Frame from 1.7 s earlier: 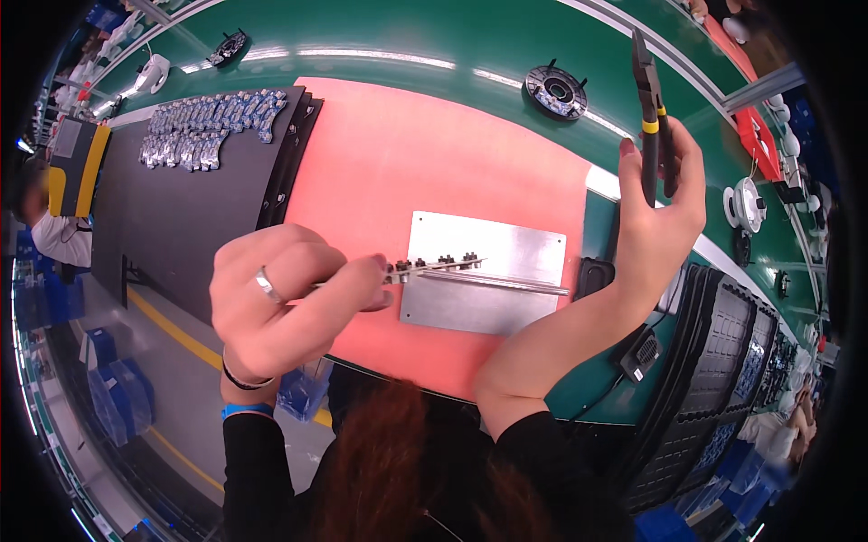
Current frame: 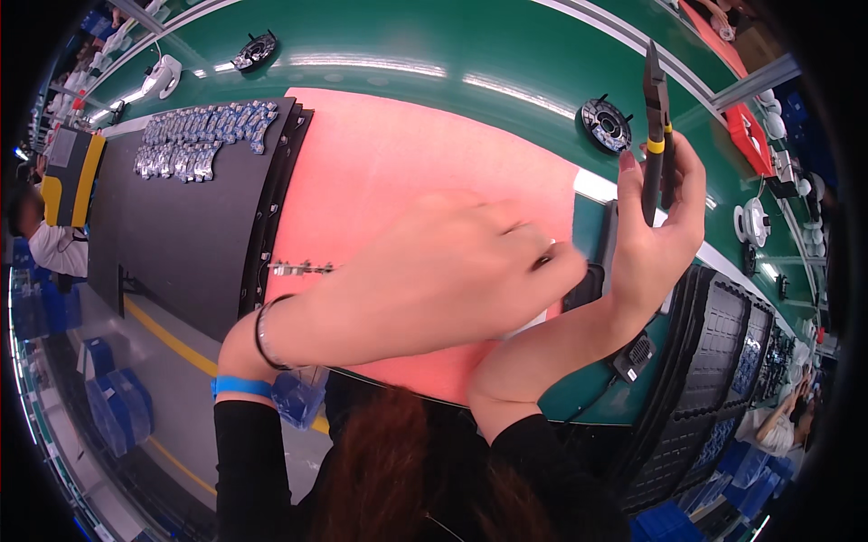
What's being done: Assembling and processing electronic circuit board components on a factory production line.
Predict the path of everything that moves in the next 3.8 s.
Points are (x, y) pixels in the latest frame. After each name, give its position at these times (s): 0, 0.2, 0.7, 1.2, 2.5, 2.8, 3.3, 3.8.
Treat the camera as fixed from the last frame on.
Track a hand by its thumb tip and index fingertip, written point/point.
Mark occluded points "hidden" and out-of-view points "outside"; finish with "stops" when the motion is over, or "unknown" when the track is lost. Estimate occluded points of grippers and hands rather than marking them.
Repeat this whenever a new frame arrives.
black and yellow pliers: (658, 138) (689, 168) (721, 187) (724, 191) (702, 181) (703, 182) (695, 176) (696, 175)
blue double-ring circuit board: (304, 268) (359, 255) (391, 220) (381, 232) (377, 226) (381, 228) (376, 227) (385, 220)
blue double-ring circuit board: hidden (426, 262) (464, 221) (445, 226) hidden hidden hidden hidden
blue double-ring circuit board: hidden hidden hidden hidden (562, 275) (568, 276) (573, 257) (567, 272)
left hand: (506, 276)/(529, 257) (554, 291)/(561, 282) (577, 256)/(594, 250) (583, 255)/(586, 245) (546, 279)/(500, 244) (560, 272)/(525, 220) (538, 260)/(500, 212) (550, 249)/(502, 218)
right hand: (625, 163)/(660, 134) (647, 178)/(684, 153) (673, 188)/(714, 166) (678, 193)/(720, 168) (663, 189)/(696, 170) (665, 189)/(697, 170) (659, 187)/(690, 168) (656, 185)/(688, 166)

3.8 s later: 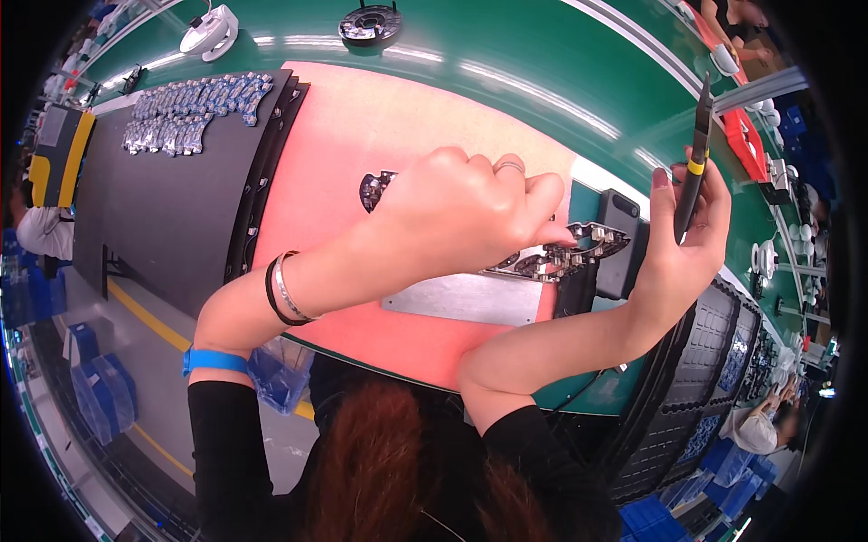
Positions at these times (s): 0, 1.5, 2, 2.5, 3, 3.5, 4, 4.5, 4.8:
black and yellow pliers: (697, 164) (691, 165) (688, 158) (686, 164) (728, 191) (721, 186) (716, 186) (705, 173) (705, 157)
blue double-ring circuit board: (378, 192) (443, 141) stops
blue double-ring circuit board: (564, 253) (572, 254) (572, 254) (572, 254) (572, 254) (561, 222) (564, 170) (548, 166) (548, 166)
left hand: (548, 228)/(501, 194) (530, 105)/(492, 116) (524, 105)/(504, 96) (511, 124)/(503, 115) (610, 270)/(619, 227) (595, 207)/(570, 196) (601, 156)/(561, 151) (538, 154)/(523, 122) (413, 255)/(386, 228)
right hand: (657, 170)/(688, 155) (657, 175)/(688, 158) (652, 167)/(687, 150) (654, 175)/(691, 157) (692, 189)/(719, 169) (680, 179)/(711, 170) (678, 181)/(708, 170) (665, 171)/(697, 155) (664, 159)/(695, 145)

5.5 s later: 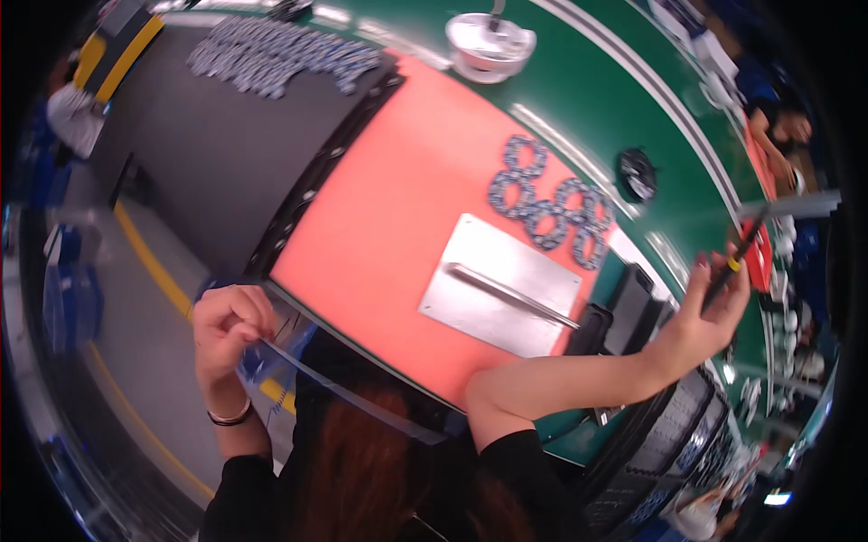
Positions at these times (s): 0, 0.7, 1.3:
black and yellow pliers: (734, 262) (734, 276) (711, 272)
left hand: (257, 326)/(253, 332) (164, 292)/(170, 292) (580, 102)/(526, 27)
right hand: (705, 259)/(734, 249) (720, 279)/(744, 263) (689, 281)/(733, 263)

